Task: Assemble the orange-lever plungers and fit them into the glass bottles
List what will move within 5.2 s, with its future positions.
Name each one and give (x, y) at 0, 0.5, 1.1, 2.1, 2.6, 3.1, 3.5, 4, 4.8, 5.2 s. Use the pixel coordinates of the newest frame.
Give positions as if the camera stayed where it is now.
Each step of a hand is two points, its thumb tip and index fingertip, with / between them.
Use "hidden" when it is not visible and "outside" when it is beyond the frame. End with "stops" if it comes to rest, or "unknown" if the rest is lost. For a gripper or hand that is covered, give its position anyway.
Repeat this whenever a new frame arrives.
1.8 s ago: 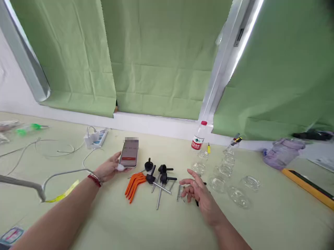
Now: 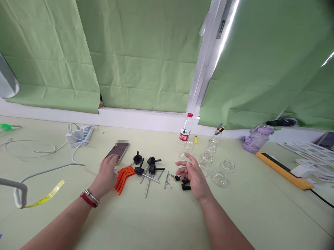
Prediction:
black spouted cap with metal rod: (142, 172) (142, 172) (144, 174) (144, 164) (152, 169) (153, 174) (155, 182) (155, 177) stops
left hand: (113, 174)/(119, 157) (137, 170)/(146, 170) (143, 175)/(147, 164) (142, 169)/(146, 165) (150, 172)/(156, 167) (151, 169)/(154, 170) (159, 187)/(158, 181) (158, 177)/(159, 177) stops
right hand: (189, 161)/(185, 154) (195, 170)/(193, 170) (177, 177)/(173, 178) (176, 179)/(174, 182) (175, 180)/(170, 179) (179, 171)/(179, 173) (183, 173)/(182, 173) (183, 174)/(182, 175) (182, 176)/(181, 177) (182, 175)/(183, 181)

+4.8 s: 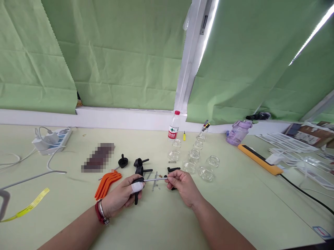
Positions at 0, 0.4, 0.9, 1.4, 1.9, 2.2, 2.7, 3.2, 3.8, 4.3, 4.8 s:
right hand: (168, 177)/(168, 178) (169, 176)/(170, 182) (169, 174)/(169, 180) (169, 174)/(170, 183) (167, 175)/(170, 184) (167, 174)/(171, 186) (168, 174)/(171, 186) (166, 176)/(170, 185) (167, 178)/(167, 178) (168, 175)/(171, 188) (167, 176)/(169, 184)

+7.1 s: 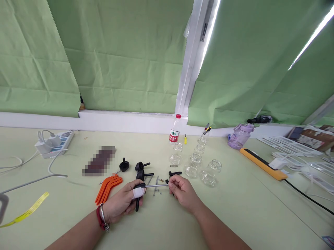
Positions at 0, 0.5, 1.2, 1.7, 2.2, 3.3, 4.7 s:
black spouted cap with metal rod: (142, 187) (143, 188) (142, 189) (118, 185) (70, 200) (65, 207) (65, 207)
left hand: (146, 187)/(146, 190) (146, 188)/(147, 189) (147, 189)/(147, 189) (126, 190)/(123, 192) (72, 196)/(67, 208) (140, 182)/(147, 172) (150, 182)/(142, 175)
right hand: (169, 183)/(171, 188) (169, 181)/(173, 196) (168, 181)/(173, 196) (169, 182)/(165, 189) (172, 183)/(171, 186) (169, 187)/(164, 186) (169, 180)/(168, 183)

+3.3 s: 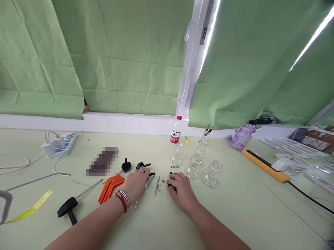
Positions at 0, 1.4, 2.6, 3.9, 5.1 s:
black spouted cap with metal rod: (146, 176) (142, 178) (145, 182) stops
left hand: (141, 182)/(149, 173) (152, 182)/(144, 175) (149, 182)/(149, 179) (151, 185)/(150, 182) (151, 185)/(151, 182)
right hand: (171, 188)/(165, 187) (170, 180)/(169, 183) (172, 179)/(173, 180) (172, 180)/(174, 187) (172, 177)/(174, 187)

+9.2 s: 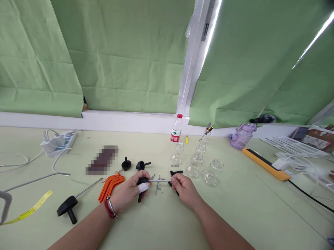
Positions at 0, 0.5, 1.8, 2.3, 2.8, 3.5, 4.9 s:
black spouted cap with metal rod: (145, 182) (145, 182) (145, 183) (145, 183) (144, 188) (113, 179) (91, 197)
left hand: (150, 183)/(149, 180) (150, 183)/(149, 180) (150, 184)/(149, 181) (150, 183)/(150, 181) (149, 194)/(152, 183) (111, 180)/(111, 183) (89, 201)/(92, 193)

